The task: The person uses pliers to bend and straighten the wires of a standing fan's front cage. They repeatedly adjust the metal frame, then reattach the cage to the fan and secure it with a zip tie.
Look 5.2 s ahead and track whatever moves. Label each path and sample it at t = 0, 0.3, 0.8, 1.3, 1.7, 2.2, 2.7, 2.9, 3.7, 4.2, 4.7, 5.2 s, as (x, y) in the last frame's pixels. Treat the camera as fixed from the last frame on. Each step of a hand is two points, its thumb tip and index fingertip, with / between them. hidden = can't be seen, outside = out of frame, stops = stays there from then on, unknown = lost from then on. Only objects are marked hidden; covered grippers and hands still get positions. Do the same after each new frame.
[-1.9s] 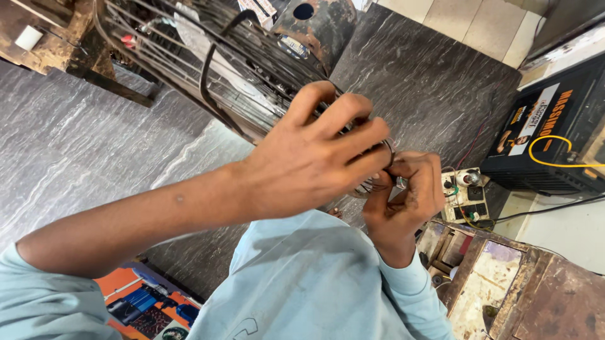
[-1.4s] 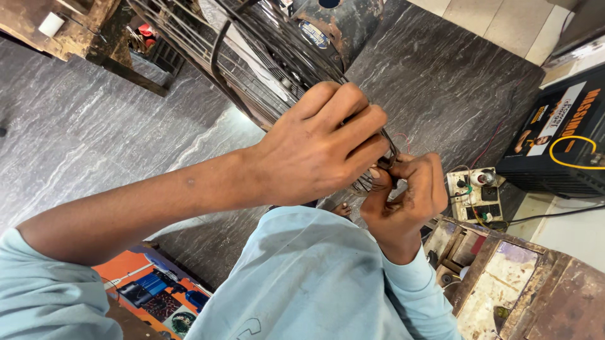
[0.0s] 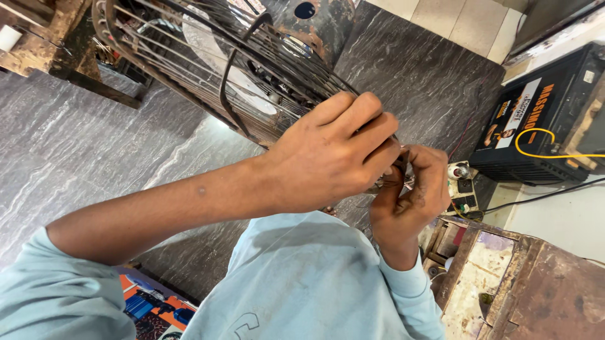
standing fan with wire cage: (255, 80) (247, 79) (251, 82) (252, 86) (252, 86) (246, 90) (252, 79) (264, 58) (148, 83) (134, 136) (216, 152) (259, 142)
left hand: (368, 164)/(381, 142) (371, 161)/(380, 137) (378, 152)/(382, 131) (381, 157)/(383, 134) (383, 164)/(384, 145) (379, 153)/(389, 125) (382, 159)/(390, 127) (364, 158)/(374, 142) (231, 163)/(249, 176) (212, 230)/(223, 242) (233, 172)/(241, 173) (348, 209)/(353, 202)
right hand: (395, 159)/(401, 155) (389, 164)/(406, 144) (393, 158)/(415, 147) (392, 162)/(420, 160) (394, 167)/(424, 171) (398, 168)/(410, 146) (387, 165)/(403, 137) (370, 178)/(392, 156) (123, 270)/(156, 274) outside outside outside

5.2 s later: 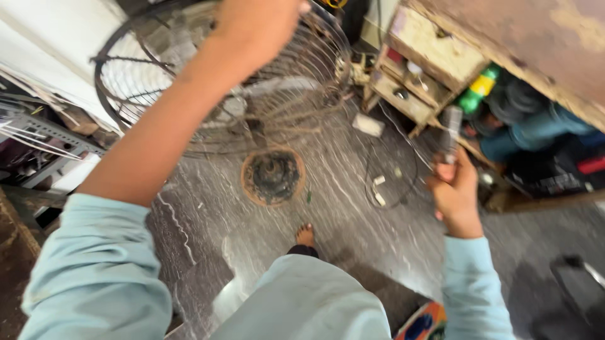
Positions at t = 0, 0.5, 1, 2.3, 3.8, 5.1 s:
standing fan with wire cage: (222, 85) (236, 24) (220, 28) (213, 38) (212, 63) (210, 53)
red-handled pliers: (448, 149) (386, 5) (373, 42) (395, 53) (379, 25) (352, 36)
left hand: (294, 12)/(290, 9) (337, 6)/outside (309, 26)/(311, 9) (321, 29)/(315, 20) (327, 32)/(323, 15) (305, 14)/outside
right hand: (430, 182)/(440, 158) (370, 26)/(381, 11) (387, 63)/(385, 43) (423, 67)/(409, 55) (354, 58)/(358, 28) (329, 58)/(335, 36)

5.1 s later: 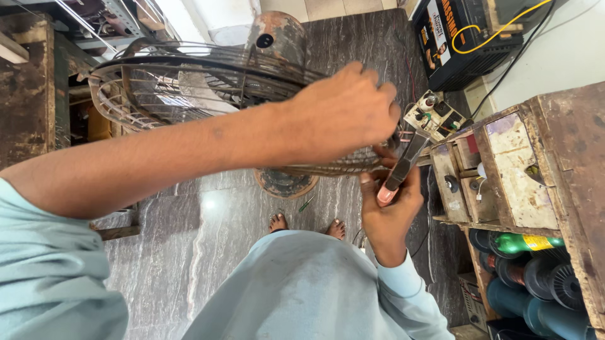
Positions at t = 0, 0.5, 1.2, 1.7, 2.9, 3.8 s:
red-handled pliers: (400, 170) (399, 157) (412, 147) (416, 140) (413, 119) (418, 113)
left hand: (362, 130)/(368, 111) (368, 123)/(373, 107) (360, 136)/(359, 116) (365, 124)/(366, 105) (366, 109)/(356, 105) (378, 118)/(369, 109)
right hand: (361, 175)/(381, 162) (358, 157)/(386, 152) (361, 151)/(389, 141) (364, 149)/(392, 139) (366, 140)/(388, 123) (373, 133)/(394, 123)

